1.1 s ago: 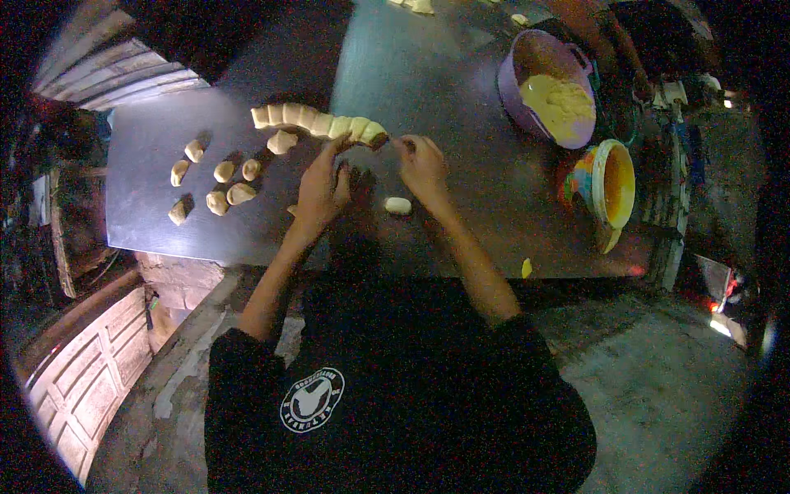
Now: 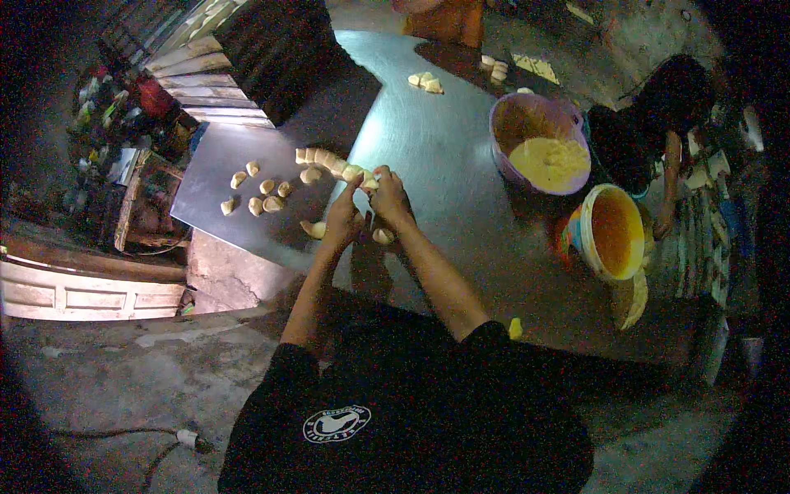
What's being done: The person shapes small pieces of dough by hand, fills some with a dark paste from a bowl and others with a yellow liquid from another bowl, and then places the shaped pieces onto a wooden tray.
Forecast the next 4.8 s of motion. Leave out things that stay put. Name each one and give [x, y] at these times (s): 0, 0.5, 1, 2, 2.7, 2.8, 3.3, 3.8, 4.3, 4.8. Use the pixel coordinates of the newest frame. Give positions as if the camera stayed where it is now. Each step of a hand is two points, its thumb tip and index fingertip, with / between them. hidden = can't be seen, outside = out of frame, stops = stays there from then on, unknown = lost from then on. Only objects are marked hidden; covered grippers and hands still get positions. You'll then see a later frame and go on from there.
segmented dough strip: [336, 164] [325, 161] [305, 159] [305, 159] [305, 159] [305, 159] [305, 159] [314, 195] [335, 188] [335, 188]
pale dough wrapper: hidden hidden hidden hidden hidden hidden hidden hidden [473, 271] [492, 275]
small dough piece: hidden hidden hidden [388, 200] [424, 223] stops
small dough piece: hidden hidden hidden hidden [426, 275] [460, 247] [441, 228] stops
left hand: [359, 207]/[360, 180] [351, 195]/[342, 169] [348, 223]/[350, 201] [345, 195]/[344, 173] [412, 283]/[415, 263] [378, 280]/[381, 261] [295, 241]/[295, 226] [302, 189]/[305, 183] [361, 234]/[368, 224] [471, 286]/[484, 246]
right hand: [368, 190]/[378, 178] [388, 195]/[389, 182] [347, 219]/[356, 208] [367, 210]/[368, 195] [442, 273]/[445, 255] [466, 260]/[470, 244] [334, 176]/[344, 168] [321, 195]/[323, 179] [471, 271]/[481, 265] [507, 278]/[505, 259]

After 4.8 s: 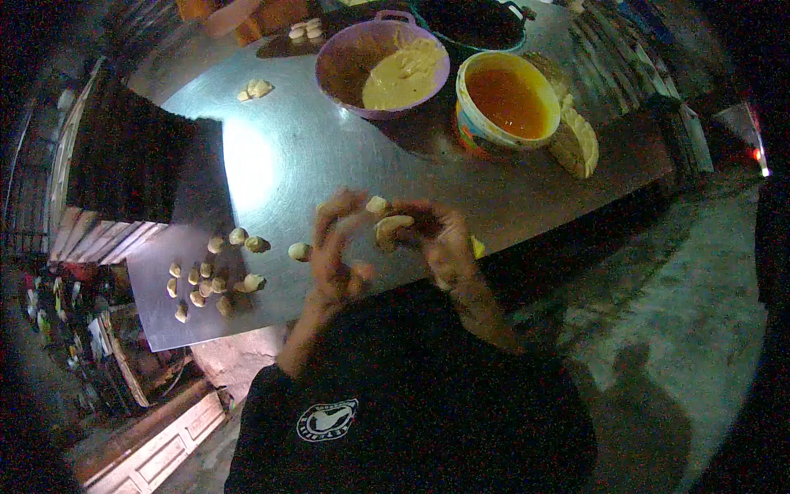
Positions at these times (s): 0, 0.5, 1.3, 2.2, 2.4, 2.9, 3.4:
pale dough wrapper: [393, 230] [330, 204] [349, 93] [428, 216] [428, 249] [380, 270] [308, 276]
left hand: [365, 262]/[358, 212] [356, 227]/[332, 198] [303, 165]/[317, 160] [424, 226]/[423, 197] [412, 229]/[421, 217] [364, 268]/[369, 255] [301, 273]/[309, 270]
right hand: [409, 223]/[397, 204] [330, 189]/[321, 151] [349, 72]/[341, 78] [447, 245]/[440, 223] [440, 260]/[428, 254] [369, 280]/[356, 253] [302, 288]/[294, 257]

